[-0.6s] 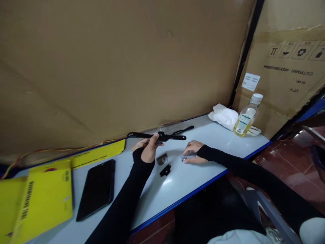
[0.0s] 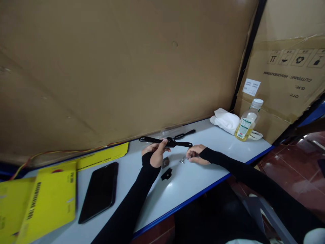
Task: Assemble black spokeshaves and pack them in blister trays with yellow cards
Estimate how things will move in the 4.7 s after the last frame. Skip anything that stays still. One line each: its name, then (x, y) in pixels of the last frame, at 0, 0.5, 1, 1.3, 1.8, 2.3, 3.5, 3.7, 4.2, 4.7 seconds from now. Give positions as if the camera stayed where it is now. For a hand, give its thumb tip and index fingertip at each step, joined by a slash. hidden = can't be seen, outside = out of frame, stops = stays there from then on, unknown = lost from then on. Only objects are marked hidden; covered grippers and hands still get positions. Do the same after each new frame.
black spokeshave: (170, 142) (169, 142) (175, 145) (178, 146) (179, 147) stops
small silver screw: (187, 157) (199, 144) (186, 144) (180, 146) (180, 147) (182, 148) stops
left hand: (167, 138)/(166, 144) (167, 139)/(165, 144) (175, 141)/(174, 146) (180, 143)/(179, 147) (181, 144)/(180, 146) (183, 147)/(183, 147) (181, 146)/(180, 146) (182, 147)/(181, 147) (185, 149)/(185, 149) (183, 147)/(183, 148)
right hand: (189, 161)/(187, 159) (194, 146)/(193, 147) (187, 143)/(185, 144) (183, 145)/(178, 147) (182, 147)/(181, 149) (181, 146)/(187, 149) (183, 149)/(183, 149) (182, 153)/(185, 151) (183, 148)/(187, 156) (184, 145)/(185, 155)

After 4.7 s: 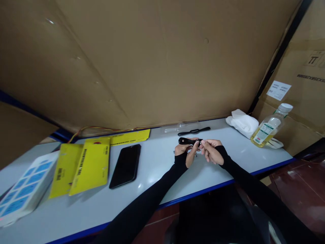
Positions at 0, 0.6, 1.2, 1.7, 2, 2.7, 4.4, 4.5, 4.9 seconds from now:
right hand: (202, 140)/(201, 149) (201, 144)/(197, 143) (203, 145)/(197, 142) (203, 145)/(199, 143) (202, 146)/(201, 146) (202, 144)/(205, 146) unknown

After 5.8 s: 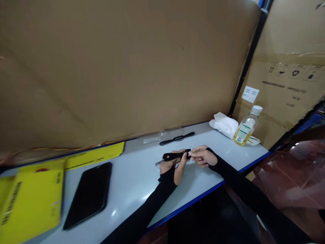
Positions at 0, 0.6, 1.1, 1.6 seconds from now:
right hand: (186, 155)/(193, 159) (188, 154)/(184, 152) (186, 153)/(190, 157) (182, 152)/(186, 148)

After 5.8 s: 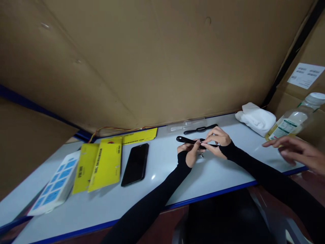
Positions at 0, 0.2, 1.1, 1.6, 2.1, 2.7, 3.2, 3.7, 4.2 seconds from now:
right hand: (202, 144)/(201, 138) (202, 145)/(201, 144) (212, 145)/(204, 143) (205, 146)/(201, 144) (203, 142)/(203, 141) (204, 143)/(204, 143) (211, 141)/(208, 141) unknown

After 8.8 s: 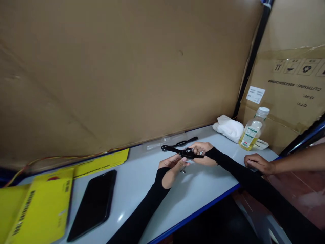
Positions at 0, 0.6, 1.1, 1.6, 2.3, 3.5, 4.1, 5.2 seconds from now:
black spokeshave: (187, 153) (186, 153) (186, 154) (184, 160) (187, 156) (189, 148) (185, 149) (177, 151)
small silver screw: (189, 151) (188, 151) (188, 152) (186, 158) (189, 154) (191, 146) (187, 148) (179, 149)
clear plastic blister tray: (166, 141) (166, 141) (166, 141) (166, 141) (166, 141) (187, 164) (184, 159) (175, 152)
left hand: (187, 158)/(187, 157) (186, 157)/(187, 164) (186, 160)/(187, 165) (183, 166)/(181, 167) (163, 147)/(160, 136) (187, 158)/(177, 155) (185, 152)/(181, 150) (184, 154)/(174, 149)
right hand: (210, 162)/(208, 157) (241, 158)/(243, 166) (194, 161)/(187, 152) (188, 162)/(186, 157) (186, 163)/(188, 158) (190, 152)/(192, 148) (192, 155)/(185, 150) (188, 159)/(196, 160)

